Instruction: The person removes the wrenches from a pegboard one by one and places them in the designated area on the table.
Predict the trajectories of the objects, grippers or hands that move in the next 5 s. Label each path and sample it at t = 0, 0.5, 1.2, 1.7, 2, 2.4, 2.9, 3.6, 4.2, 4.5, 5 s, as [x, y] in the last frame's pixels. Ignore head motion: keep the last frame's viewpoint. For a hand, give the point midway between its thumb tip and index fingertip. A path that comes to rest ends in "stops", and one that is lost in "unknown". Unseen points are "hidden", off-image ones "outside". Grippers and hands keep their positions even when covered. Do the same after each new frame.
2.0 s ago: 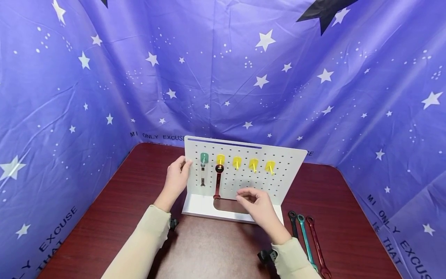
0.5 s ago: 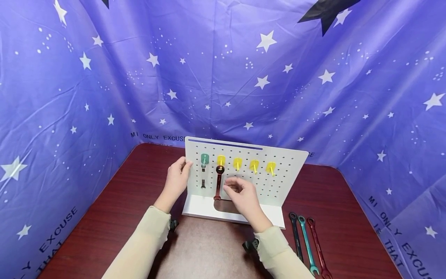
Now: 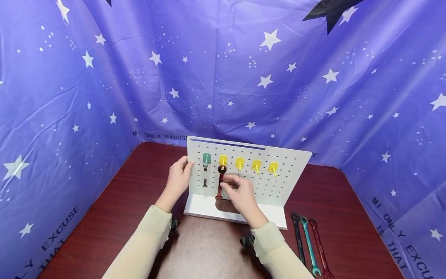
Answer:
red combination wrench: [221, 184] [221, 185] [220, 194] [221, 197] [220, 197] [221, 197] [225, 199] [231, 203] [237, 205] [239, 206] [244, 207]
right hand: [224, 182] [222, 184] [223, 191] [222, 193] [222, 192] [222, 192] [226, 195] [233, 199] [238, 201] [241, 202] [246, 203]

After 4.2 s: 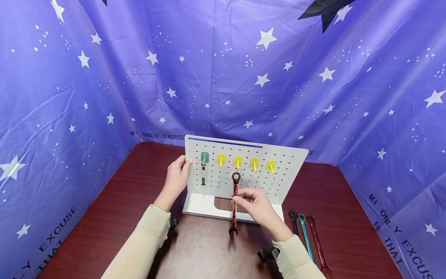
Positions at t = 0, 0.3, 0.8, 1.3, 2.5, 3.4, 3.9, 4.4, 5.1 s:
red combination wrench: [235, 203] [237, 204] [242, 205] [248, 206] [259, 209] [269, 212] [273, 215] [277, 216] [287, 220]
right hand: [236, 199] [239, 200] [244, 201] [249, 203] [261, 205] [271, 208] [275, 210] [280, 211] [290, 214]

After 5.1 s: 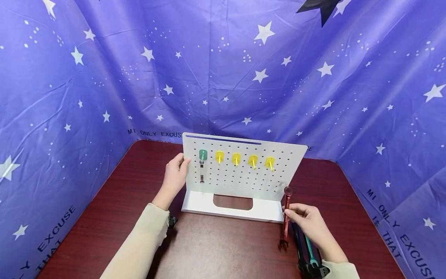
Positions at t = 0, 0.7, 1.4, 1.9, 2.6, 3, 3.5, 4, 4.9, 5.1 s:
red combination wrench: [286, 217] [300, 222] [308, 225] [314, 227] [322, 231] [324, 234] [326, 238] [328, 241] stops
right hand: [290, 211] [303, 214] [312, 218] [318, 219] [324, 224] [326, 227] [328, 232] [330, 236] [330, 237] [331, 231]

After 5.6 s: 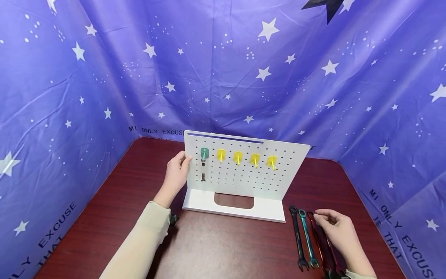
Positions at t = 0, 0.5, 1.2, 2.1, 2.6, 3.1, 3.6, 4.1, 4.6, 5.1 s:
right hand: [320, 214] [309, 211] [298, 208] [280, 206] [274, 204] [267, 202] [257, 200] [248, 198] [240, 196] [231, 192]

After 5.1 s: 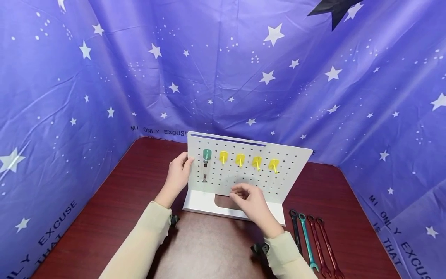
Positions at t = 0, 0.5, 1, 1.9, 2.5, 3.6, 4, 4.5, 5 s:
small silver wrench: [205, 171] [205, 171] [205, 171] [205, 171] [205, 175] [204, 182] [204, 182] [205, 183] [211, 186]
right hand: [233, 193] [227, 189] [218, 185] [207, 173] [205, 177] [205, 179] [205, 178] [205, 180] [211, 183]

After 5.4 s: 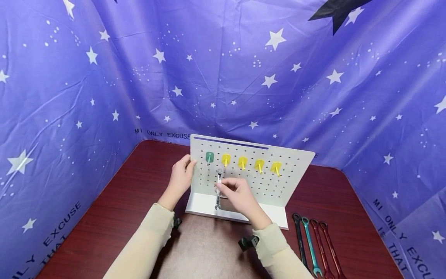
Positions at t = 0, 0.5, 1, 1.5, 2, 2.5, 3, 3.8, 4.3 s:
small silver wrench: [219, 191] [226, 195] [233, 198] [240, 201] [249, 203] [256, 203] [265, 207] [274, 211] [282, 214]
right hand: [219, 187] [227, 192] [233, 194] [241, 196] [251, 199] [258, 199] [268, 203] [277, 206] [284, 209]

